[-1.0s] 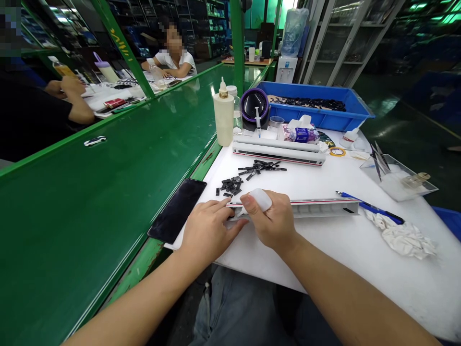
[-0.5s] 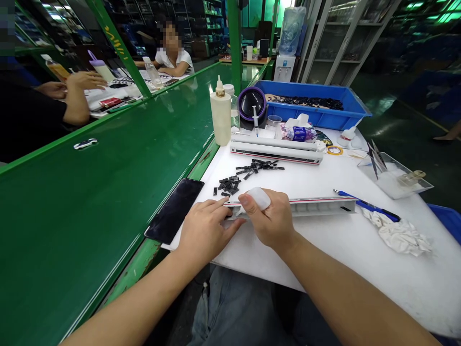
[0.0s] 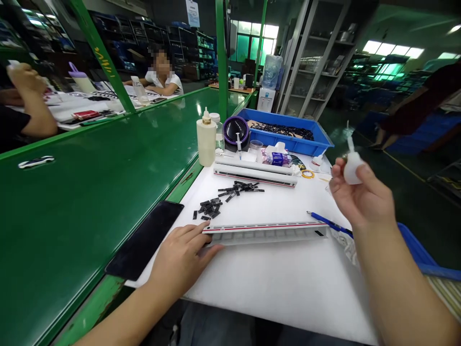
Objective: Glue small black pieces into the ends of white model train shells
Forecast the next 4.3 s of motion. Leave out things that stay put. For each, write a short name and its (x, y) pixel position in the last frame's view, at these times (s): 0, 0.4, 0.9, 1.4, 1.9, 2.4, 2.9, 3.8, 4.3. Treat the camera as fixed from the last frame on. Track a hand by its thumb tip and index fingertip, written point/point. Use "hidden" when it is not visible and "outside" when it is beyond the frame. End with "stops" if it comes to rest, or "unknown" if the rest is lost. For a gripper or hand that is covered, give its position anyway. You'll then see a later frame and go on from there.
small white glue bottle: (353, 167) (324, 186) (315, 195) stops
thin metal needle: hidden hidden hidden (420, 191) (211, 240) (237, 230) (382, 188) hidden hidden
left hand: (218, 245)/(209, 244) (221, 246)/(211, 240) (219, 245)/(210, 238) (220, 244)/(210, 243) (217, 246)/(211, 246) (219, 248)/(209, 249) (219, 244)/(208, 242) (220, 245)/(211, 239) (201, 239)/(208, 238)
right hand: (355, 168)/(348, 162) (314, 196)/(316, 189) (378, 189)/(381, 189) (437, 192)/(442, 194) (215, 247)/(214, 255) (253, 235)/(257, 233) (407, 178)/(404, 180) (308, 247)/(296, 220) (308, 237)/(295, 221)

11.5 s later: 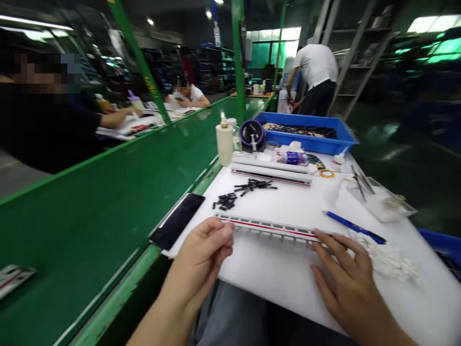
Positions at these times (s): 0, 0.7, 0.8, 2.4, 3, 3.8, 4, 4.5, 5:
black plastic strip: hidden hidden hidden hidden (244, 194) (310, 209) (316, 207) (304, 206) (300, 201)
left hand: (230, 231)/(218, 231) (273, 270)/(258, 265) (279, 278)/(263, 271) (232, 212)/(225, 218) (254, 181)/(243, 181) (315, 212)/(298, 219) (319, 210)/(310, 218) (300, 211)/(297, 218) (298, 204)/(294, 210)
right hand: (315, 266)/(309, 244) (307, 295)/(295, 279) (299, 294)/(287, 282) (361, 228)/(348, 242) (328, 208)/(322, 217) (320, 195)/(318, 203) (324, 192)/(323, 201) (313, 195)/(314, 202) (306, 201)/(302, 202)

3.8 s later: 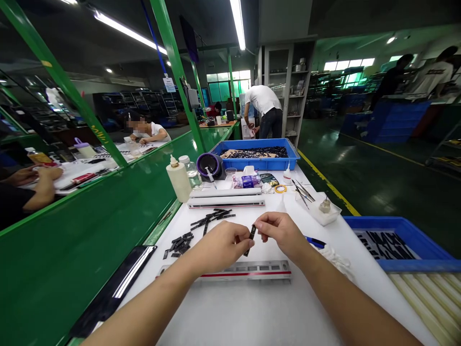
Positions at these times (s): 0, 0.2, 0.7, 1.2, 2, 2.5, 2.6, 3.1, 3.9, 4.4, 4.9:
black plastic strip: (250, 239) (255, 236) (253, 234) (249, 230) (258, 213) (263, 228) (262, 229) (260, 222) (257, 230) (252, 232) (247, 236)
left hand: (255, 242)/(241, 254) (257, 239)/(253, 248) (249, 241)/(248, 249) (246, 234)/(246, 241) (254, 214)/(249, 217) (257, 231)/(261, 234) (257, 233)/(262, 235) (264, 228)/(262, 228) (191, 233)/(192, 235) (252, 237)/(257, 229) (249, 241)/(249, 231)
right hand: (256, 224)/(257, 231) (259, 220)/(261, 228) (259, 221)/(262, 227) (253, 229)/(252, 230) (264, 212)/(261, 212) (265, 220)/(270, 226) (264, 222)/(270, 227) (266, 220)/(267, 226) (257, 221)/(261, 230) (255, 226)/(255, 235) (252, 240)/(246, 238)

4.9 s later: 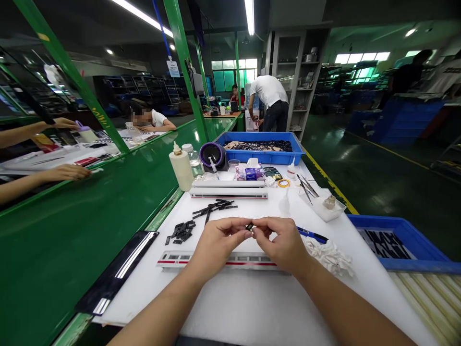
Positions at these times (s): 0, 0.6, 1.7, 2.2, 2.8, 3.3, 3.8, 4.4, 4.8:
blue craft knife: (310, 235) (310, 235) (310, 235) (310, 235) (310, 235) (310, 235) (310, 235) (291, 226) (289, 217)
black plastic strip: (250, 227) (234, 231) hidden hidden hidden hidden hidden hidden hidden
small black plastic piece: (250, 220) (250, 220) (257, 217) (261, 214) (261, 215) (261, 216) (256, 219) (254, 226) (245, 228)
left hand: (252, 232)/(252, 222) (236, 234)/(239, 228) (254, 218)/(255, 222) (259, 219)/(259, 226) (259, 220)/(261, 220) (260, 221)/(259, 217) (254, 224)/(254, 223) (253, 227)/(257, 226) (239, 226)/(241, 228)
right hand: (256, 232)/(249, 228) (280, 215)/(272, 219) (266, 219)/(257, 215) (266, 217)/(257, 212) (271, 219)/(261, 215) (270, 220)/(261, 214) (264, 222)/(255, 218) (303, 225)/(296, 226) (299, 221)/(295, 220)

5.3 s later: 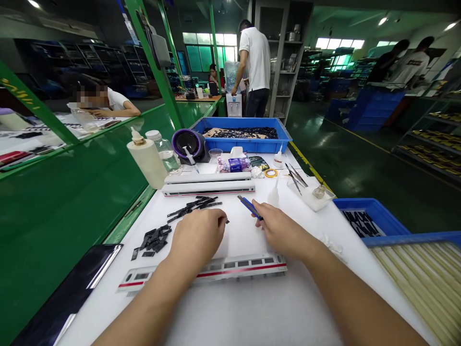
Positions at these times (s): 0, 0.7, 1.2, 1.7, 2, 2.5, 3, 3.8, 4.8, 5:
small black plastic piece: (227, 221) (236, 210) (238, 209) (237, 210) (238, 210) (238, 211) (238, 209) (237, 209) (250, 229) (253, 231)
left hand: (220, 220)/(223, 225) (232, 208)/(232, 211) (234, 208)/(234, 212) (235, 209)/(234, 212) (235, 209)/(235, 212) (236, 209)/(235, 213) (236, 208)/(236, 212) (235, 207)/(236, 211) (246, 226)/(246, 225) (251, 225)/(250, 219)
right hand: (265, 225)/(249, 208) (259, 219)/(256, 221) (257, 222)/(254, 223) (255, 223)/(254, 225) (253, 224)/(251, 223) (254, 224)/(254, 227) (255, 223)/(255, 225) (261, 218)/(259, 220) (261, 217)/(256, 219) (256, 227)/(255, 235)

